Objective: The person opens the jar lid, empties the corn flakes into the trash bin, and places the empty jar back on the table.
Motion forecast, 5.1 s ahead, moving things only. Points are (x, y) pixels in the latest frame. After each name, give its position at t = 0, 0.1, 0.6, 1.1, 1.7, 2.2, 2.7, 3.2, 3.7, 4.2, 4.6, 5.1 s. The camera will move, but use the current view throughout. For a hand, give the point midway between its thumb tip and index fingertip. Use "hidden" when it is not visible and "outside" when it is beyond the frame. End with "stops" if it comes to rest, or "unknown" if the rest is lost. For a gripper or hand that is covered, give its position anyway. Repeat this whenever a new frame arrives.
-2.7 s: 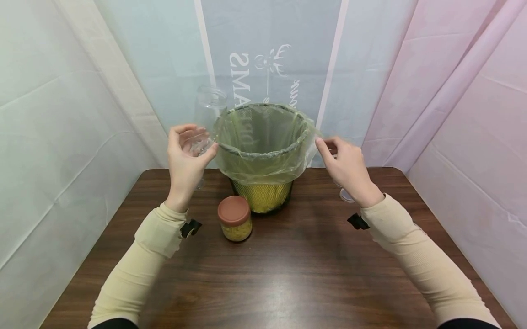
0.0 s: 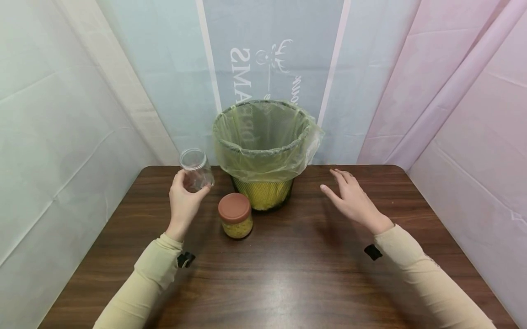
empty clear plastic jar: (197, 170) (196, 173) (195, 177) (191, 180) (188, 180) (187, 181) stops
left hand: (204, 180) (204, 182) (202, 186) (197, 185) (192, 185) (190, 186) (188, 189) (187, 191) (187, 191) (188, 189) (186, 189) (176, 180)
right hand: (332, 179) (332, 180) (333, 186) (335, 188) (341, 189) (348, 191) (358, 193) (364, 193) (368, 193) (370, 193) (368, 192) (353, 196)

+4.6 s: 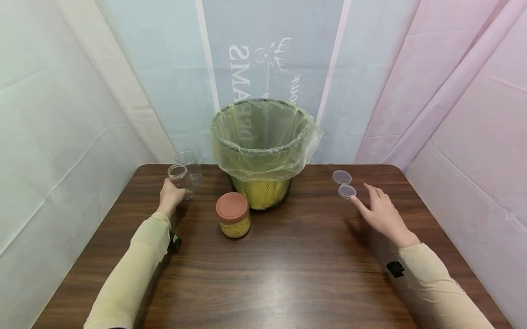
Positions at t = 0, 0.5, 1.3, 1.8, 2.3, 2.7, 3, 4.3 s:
reddish-brown screw lid: (231, 206) (231, 206) (231, 206) (231, 206) (231, 206) (231, 206) (231, 206) (243, 211)
left hand: (183, 188) (173, 179) (176, 173) (184, 181) (189, 189) (191, 194) (192, 196) (210, 205)
right hand: (366, 192) (351, 195) (303, 200) (279, 204) (256, 210) (244, 211) (238, 210) (245, 215)

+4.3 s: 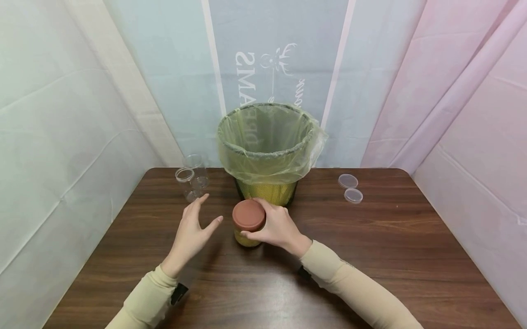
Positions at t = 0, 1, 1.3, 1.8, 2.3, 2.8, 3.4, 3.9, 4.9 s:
wide clear jar of corn flakes: (249, 229) (261, 226) (266, 224) (276, 215) (284, 207) (287, 205) stops
reddish-brown screw lid: (249, 214) (266, 212) (274, 209) (287, 202) (300, 195) (303, 191) (301, 192) (299, 190) (307, 184)
left hand: (216, 207) (243, 222) (252, 224) (266, 220) (280, 214) (286, 210) (288, 210) (287, 208) (287, 205)
right hand: (250, 218) (268, 215) (275, 214) (291, 205) (304, 197) (308, 193) (305, 193) (304, 184) (297, 177)

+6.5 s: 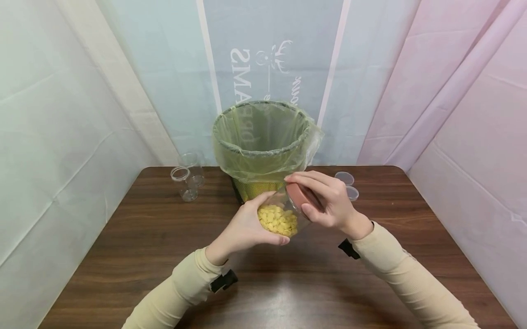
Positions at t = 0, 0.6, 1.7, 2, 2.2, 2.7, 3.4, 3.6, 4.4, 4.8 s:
wide clear jar of corn flakes: (286, 211) (285, 208) (284, 208) (283, 209) (283, 208) (284, 205) stops
left hand: (288, 218) (287, 214) (286, 213) (289, 214) (289, 214) (285, 210) stops
right hand: (300, 192) (301, 176) (298, 186) (298, 188) (299, 186) (304, 175) (298, 183) (299, 183) stops

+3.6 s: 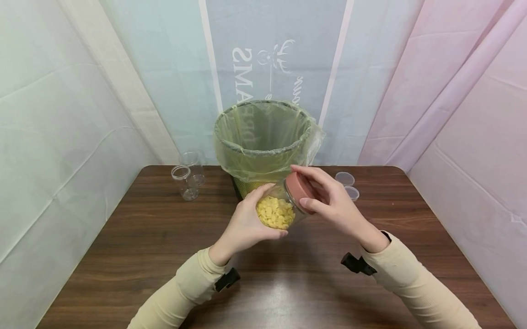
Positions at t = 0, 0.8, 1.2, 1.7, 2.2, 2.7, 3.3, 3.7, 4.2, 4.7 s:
wide clear jar of corn flakes: (283, 204) (282, 201) (283, 203) (283, 203) (282, 202) (276, 201) (265, 200) (256, 200) (244, 199) (234, 199)
reddish-brown screw lid: (302, 191) (301, 190) (304, 189) (314, 184) (327, 188) (334, 191) (337, 193) (339, 197) (344, 199) (349, 200)
left hand: (286, 210) (285, 208) (285, 209) (286, 210) (284, 213) (279, 212) (269, 210) (261, 209) (250, 209) (239, 208)
right hand: (301, 183) (303, 183) (305, 183) (317, 177) (330, 181) (336, 185) (339, 188) (342, 192) (346, 195) (351, 198)

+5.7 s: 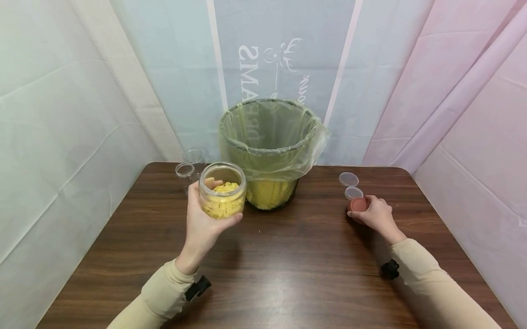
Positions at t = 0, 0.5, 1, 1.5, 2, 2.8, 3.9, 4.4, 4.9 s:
wide clear jar of corn flakes: (222, 191) (222, 189) (220, 185) (222, 182) (223, 175) (231, 158) (225, 132) (227, 124) (230, 112)
left hand: (228, 199) (228, 198) (226, 194) (227, 191) (230, 183) (238, 166) (228, 140) (226, 128) (229, 116)
right hand: (364, 205) (365, 206) (365, 206) (366, 205) (374, 183) (364, 155) (324, 128) (317, 128) (317, 128)

